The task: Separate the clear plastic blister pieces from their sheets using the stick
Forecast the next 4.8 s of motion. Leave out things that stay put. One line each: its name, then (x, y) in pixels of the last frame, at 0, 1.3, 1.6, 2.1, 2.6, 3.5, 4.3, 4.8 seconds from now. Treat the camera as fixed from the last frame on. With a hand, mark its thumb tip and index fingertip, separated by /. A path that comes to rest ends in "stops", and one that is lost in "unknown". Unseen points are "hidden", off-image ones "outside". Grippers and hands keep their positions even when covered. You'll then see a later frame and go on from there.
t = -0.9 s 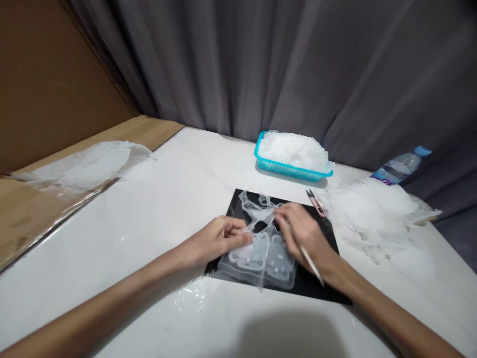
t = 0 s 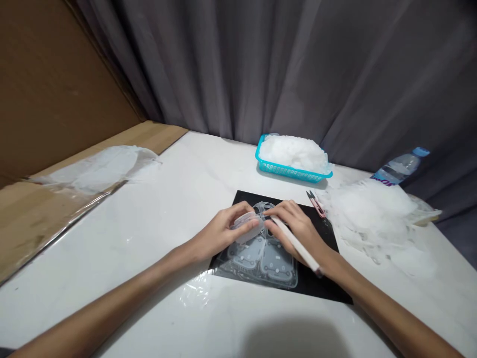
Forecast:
white stick tool: (295, 243) (290, 250) (292, 251) (295, 261) (300, 236) (281, 261) (299, 145) (346, 237)
cut-up clear plastic sheet: (259, 244) (259, 248) (260, 248) (260, 245) (259, 235) (260, 243) (259, 227) (266, 221)
clear plastic blister piece: (245, 226) (242, 216) (243, 223) (242, 233) (234, 213) (255, 228) (302, 133) hidden
left hand: (260, 219)/(256, 224) (259, 214)/(244, 212) (259, 218)/(243, 222) (259, 229)/(255, 235) (246, 198)/(241, 203) (260, 216)/(258, 223) (265, 266)/(273, 239) (269, 248)/(274, 224)
right hand: (269, 222)/(264, 217) (262, 230)/(255, 225) (262, 230)/(259, 232) (266, 232)/(261, 235) (281, 211)/(278, 215) (268, 230)/(269, 233) (303, 127)/(304, 136) (314, 216)/(292, 221)

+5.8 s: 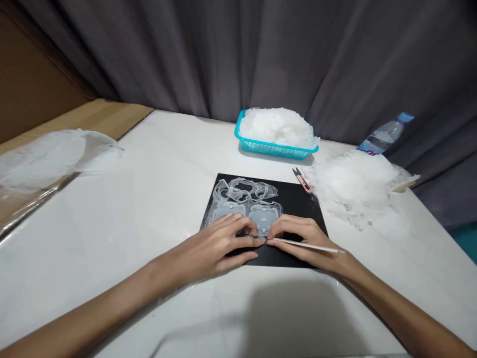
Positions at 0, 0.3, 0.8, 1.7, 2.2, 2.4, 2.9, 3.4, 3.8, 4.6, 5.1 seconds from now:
white stick tool: (307, 246) (307, 246) (313, 251) (308, 268) (320, 227) (325, 232) (305, 264) (302, 268) (305, 268) (291, 256) (294, 260)
clear plastic blister piece: (264, 219) (264, 219) (264, 219) (265, 221) (266, 213) (263, 222) (257, 223) (249, 217) (242, 206) (247, 209) (248, 215)
left hand: (255, 254)/(268, 246) (253, 255)/(268, 244) (255, 256)/(265, 244) (255, 256)/(265, 244) (261, 238)/(258, 231) (264, 223)/(259, 206) (264, 223)/(261, 225) (258, 204)/(246, 216) (252, 195)/(247, 203) (259, 206)/(249, 209) (264, 217)/(251, 213)
right hand: (272, 242)/(271, 245) (274, 243)/(270, 246) (279, 242)/(277, 249) (273, 241)/(264, 238) (278, 218)/(271, 214) (280, 219)/(269, 211) (275, 226)/(272, 227) (278, 226)/(275, 233) (281, 229)/(278, 235) (260, 232)/(263, 221) (260, 234)/(263, 227)

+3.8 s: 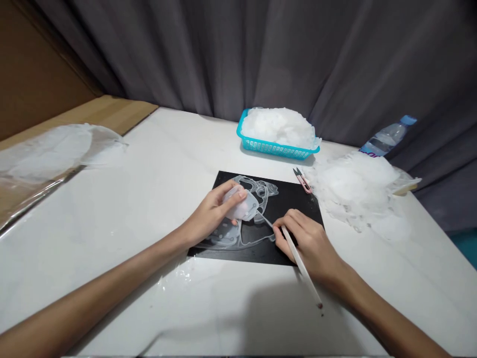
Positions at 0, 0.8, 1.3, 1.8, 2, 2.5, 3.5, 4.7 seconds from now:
white stick tool: (301, 266) (288, 254) (290, 258) (303, 248) (308, 252) (308, 251) (305, 247) (335, 216)
clear plastic blister piece: (241, 203) (245, 205) (246, 212) (249, 221) (251, 224) (252, 230) (250, 236) (280, 215)
left hand: (251, 192)/(246, 200) (257, 203)/(248, 207) (262, 214)/(250, 210) (262, 213)/(259, 218) (264, 218)/(265, 223) (264, 222)/(264, 231) (264, 218)/(256, 231) (249, 239)/(263, 217)
right hand: (279, 227)/(275, 233) (257, 230)/(261, 219) (258, 232)/(261, 225) (278, 215)/(269, 210) (282, 215)/(270, 208) (274, 223)/(267, 225) (273, 220)/(268, 224) (307, 192)/(300, 194)

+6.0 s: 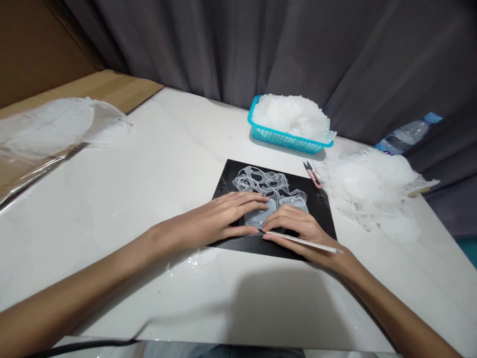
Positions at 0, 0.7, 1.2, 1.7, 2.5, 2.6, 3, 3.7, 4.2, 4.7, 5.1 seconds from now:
white stick tool: (303, 242) (303, 257) (298, 259) (299, 253) (343, 213) (340, 217) (345, 239) (308, 256) (318, 254) (299, 247) (303, 261)
cut-up clear plastic sheet: (261, 187) (261, 186) (262, 186) (264, 185) (267, 193) (266, 192) (269, 195) (268, 194) (270, 199) (268, 191) (268, 192)
clear plastic blister piece: (260, 214) (260, 214) (260, 214) (262, 201) (291, 191) (281, 193) (258, 212) (254, 218) (242, 198) (248, 211) (246, 231)
left hand: (258, 234)/(273, 207) (257, 233)/(274, 206) (258, 231)/(275, 206) (268, 213)/(258, 227) (252, 222)/(241, 230) (255, 214)/(236, 220) (273, 217)/(274, 215) (277, 226)/(265, 224) (250, 179)/(241, 185) (267, 218)/(261, 212) (264, 219)/(255, 221)
right hand: (269, 238)/(263, 237) (265, 236)/(264, 235) (266, 235)/(260, 226) (272, 224)/(265, 213) (316, 181)/(309, 183) (304, 192)/(297, 192) (295, 212)/(285, 196) (278, 221)/(273, 223) (292, 216)/(291, 224) (268, 224)/(263, 220) (273, 228)/(268, 232)

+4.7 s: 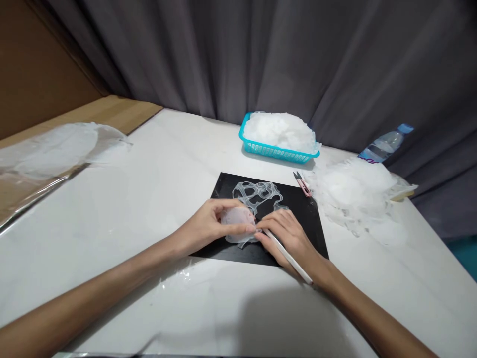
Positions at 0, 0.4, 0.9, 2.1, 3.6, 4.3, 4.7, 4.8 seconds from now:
white stick tool: (288, 256) (292, 269) (328, 229) (414, 182) (359, 209) (307, 217) (303, 218) (303, 219)
cut-up clear plastic sheet: (258, 203) (258, 204) (272, 207) hidden hidden hidden hidden hidden
clear plastic blister piece: (238, 223) (238, 242) (235, 219) (244, 228) (281, 125) hidden hidden hidden
full clear plastic blister sheet: (61, 150) (61, 150) (61, 150) (61, 150) (61, 150) (61, 150) (23, 154) (51, 155)
left hand: (256, 229)/(251, 223) (254, 230)/(246, 232) (243, 205)/(236, 208) (248, 211)/(242, 216) (288, 137)/(287, 137) (132, 116)/(106, 118) (93, 119)/(66, 131) (88, 103)/(69, 124)
right hand: (258, 235)/(254, 231) (264, 238)/(259, 242) (304, 199)/(302, 202) (395, 168)/(398, 167) (374, 175)/(369, 164) (307, 197)/(296, 188) (300, 198)/(294, 193) (299, 198)/(294, 194)

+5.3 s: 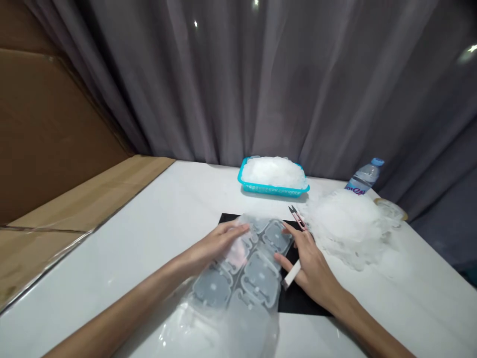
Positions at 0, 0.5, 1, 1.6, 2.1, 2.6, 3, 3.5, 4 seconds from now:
white stick tool: (295, 270) (301, 261) (296, 276) (299, 274) (305, 295) outside (316, 263) (305, 245) (301, 249)
full clear plastic blister sheet: (238, 283) (238, 284) (199, 242) (249, 272) (254, 278) (254, 288) stops
clear plastic blister piece: hidden hidden hidden (273, 238) (273, 224) (270, 231) stops
left hand: (253, 224)/(254, 234) (242, 238)/(242, 242) (221, 193)/(218, 187) (258, 249)/(260, 218) (258, 267)/(256, 226) (254, 302)/(249, 250) (272, 248)/(268, 229) (275, 253)/(273, 231) (275, 254)/(273, 230)
right hand: (279, 254)/(282, 226) (285, 247)/(288, 234) (281, 253)/(280, 262) (276, 268)/(281, 244) (288, 299)/(291, 294) outside (300, 246)/(285, 264) (279, 245)/(280, 245) (279, 248)/(276, 249)

